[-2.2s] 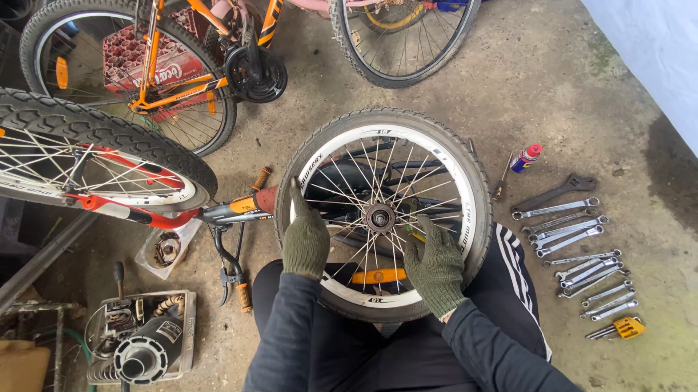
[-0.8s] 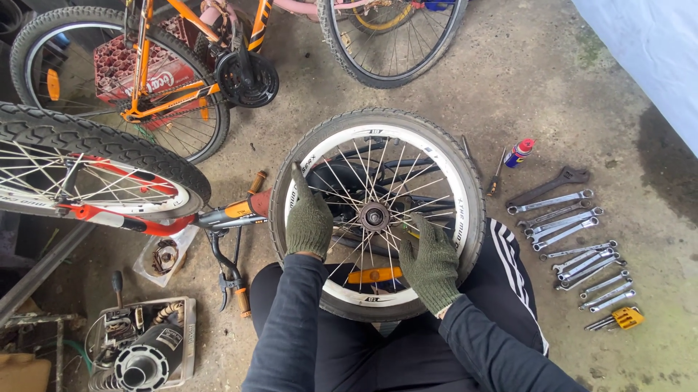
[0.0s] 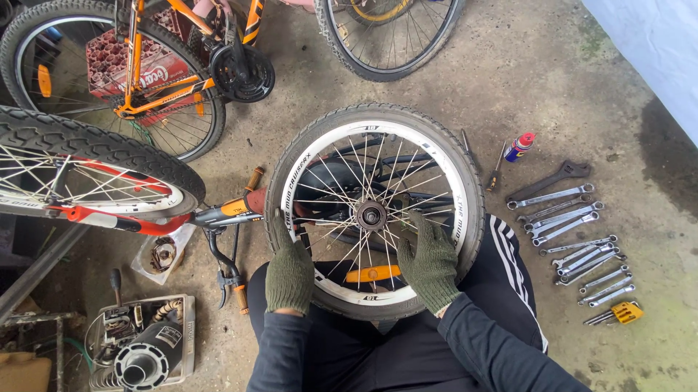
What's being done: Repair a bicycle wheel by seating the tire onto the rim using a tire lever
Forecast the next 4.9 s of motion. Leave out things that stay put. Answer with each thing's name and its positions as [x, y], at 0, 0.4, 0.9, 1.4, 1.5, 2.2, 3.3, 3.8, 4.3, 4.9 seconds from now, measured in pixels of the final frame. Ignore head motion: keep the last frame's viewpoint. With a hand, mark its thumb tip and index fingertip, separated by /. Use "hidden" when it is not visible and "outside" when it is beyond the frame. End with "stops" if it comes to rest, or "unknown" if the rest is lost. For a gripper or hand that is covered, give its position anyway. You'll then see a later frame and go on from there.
green and white toothbrush: [279, 232] [292, 188] [284, 214] [283, 231] [284, 219] [295, 182] [279, 231] [287, 194] [299, 180] [300, 182]
left hand: [307, 247]/[300, 245] [311, 202]/[289, 174] [312, 235]/[301, 220] [311, 246]/[289, 234] [312, 235]/[289, 209] [312, 200]/[289, 169] [299, 250]/[295, 256] [306, 210]/[286, 183] [320, 193]/[296, 169] [329, 190]/[313, 188]

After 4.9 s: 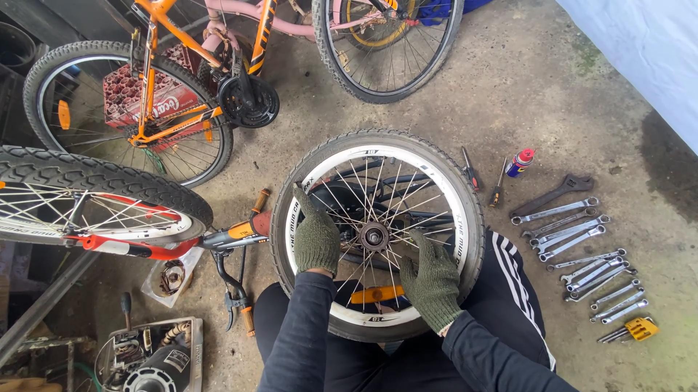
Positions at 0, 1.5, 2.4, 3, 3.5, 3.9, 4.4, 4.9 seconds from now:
green and white toothbrush: [303, 200] [310, 188] [283, 239] [287, 224] [295, 210] [287, 228] [296, 205] [299, 201]
left hand: [331, 209]/[316, 206] [330, 203]/[325, 211] [300, 260]/[280, 236] [307, 235]/[298, 228] [308, 224]/[289, 198] [301, 240]/[279, 212] [311, 215]/[291, 188] [313, 214]/[295, 187]

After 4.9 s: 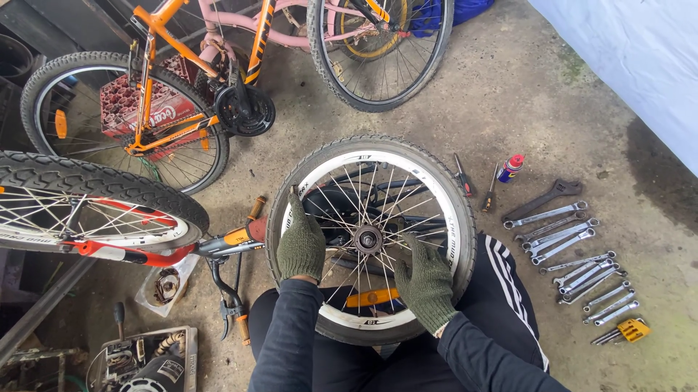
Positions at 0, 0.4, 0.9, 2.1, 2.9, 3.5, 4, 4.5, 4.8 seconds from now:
green and white toothbrush: [296, 205] [300, 200] [308, 190] [336, 185] [322, 222] [355, 253] [366, 176] [413, 165] [401, 165]
left hand: [310, 216]/[292, 191] [318, 215]/[300, 193] [327, 204]/[310, 185] [350, 198]/[335, 176] [334, 250]/[322, 215] [373, 278]/[367, 256] [306, 261]/[284, 238] stops
right hand: [392, 257]/[402, 240] [391, 258]/[403, 240] [390, 250]/[408, 238] [397, 257]/[407, 234] [404, 266]/[413, 236] [385, 298]/[375, 266] [389, 197]/[386, 183] [435, 194]/[432, 176] [422, 190]/[417, 171]

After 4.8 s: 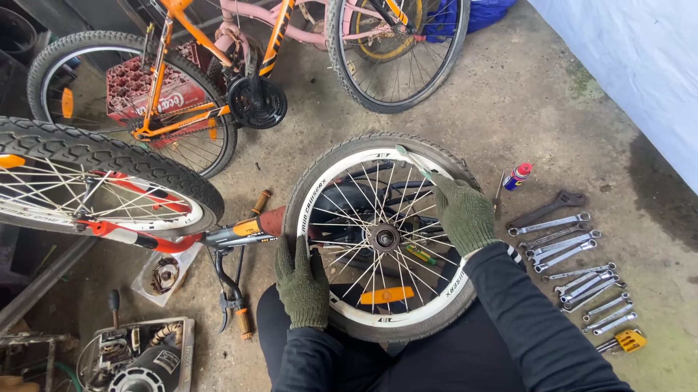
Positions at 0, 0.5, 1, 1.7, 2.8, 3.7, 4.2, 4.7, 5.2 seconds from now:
green and white toothbrush: [419, 166] [481, 216] [458, 189] [468, 198] [458, 186] [483, 209] [498, 254] [479, 208] [495, 244]
left hand: [315, 257]/[300, 236] [316, 257]/[300, 235] [314, 256]/[299, 234] [314, 256]/[298, 235] [316, 258]/[300, 235] [330, 260]/[305, 236] [318, 257]/[303, 238] stops
right hand: [438, 192]/[434, 173] [499, 250]/[501, 229] [474, 220]/[477, 206] [484, 228]/[486, 210] [476, 223]/[478, 192] [496, 244]/[502, 224] [512, 290]/[517, 272] [493, 239]/[501, 236] [504, 279]/[516, 291]

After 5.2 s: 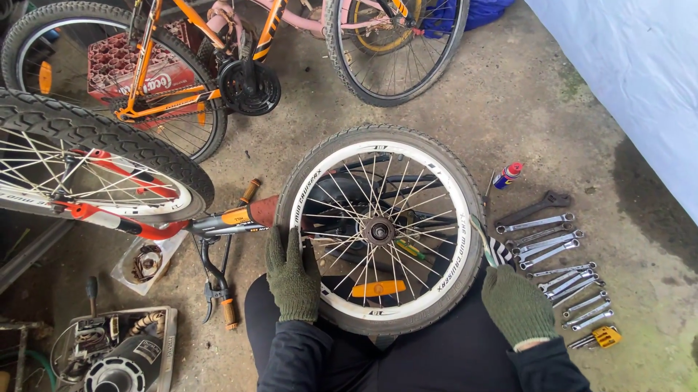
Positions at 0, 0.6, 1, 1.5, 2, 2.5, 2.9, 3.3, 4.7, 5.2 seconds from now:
green and white toothbrush: [484, 241] [480, 242] [478, 226] [482, 252] [477, 228] [483, 264] [481, 239] [482, 276] hidden hidden
right hand: [492, 274]/[502, 287] [486, 273]/[498, 290] [487, 256]/[495, 268] [491, 276]/[504, 288] [482, 255]/[494, 269] [492, 291]/[507, 304] [488, 266]/[500, 281] [490, 305]/[506, 317] unknown

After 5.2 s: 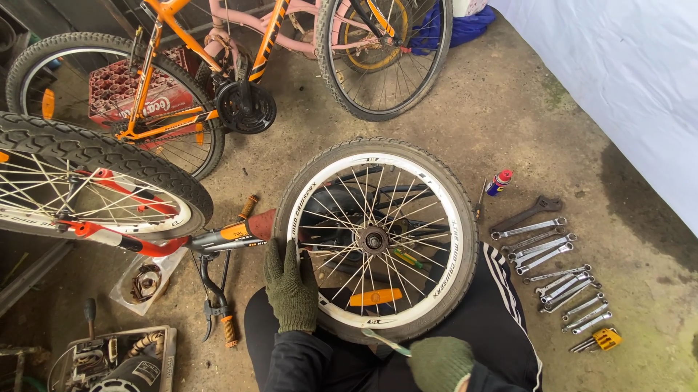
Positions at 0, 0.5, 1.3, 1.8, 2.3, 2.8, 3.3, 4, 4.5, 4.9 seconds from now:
green and white toothbrush: hidden [374, 336] [376, 332] [440, 328] [408, 335] [457, 319] [407, 333] [422, 332] [450, 321] [428, 327]

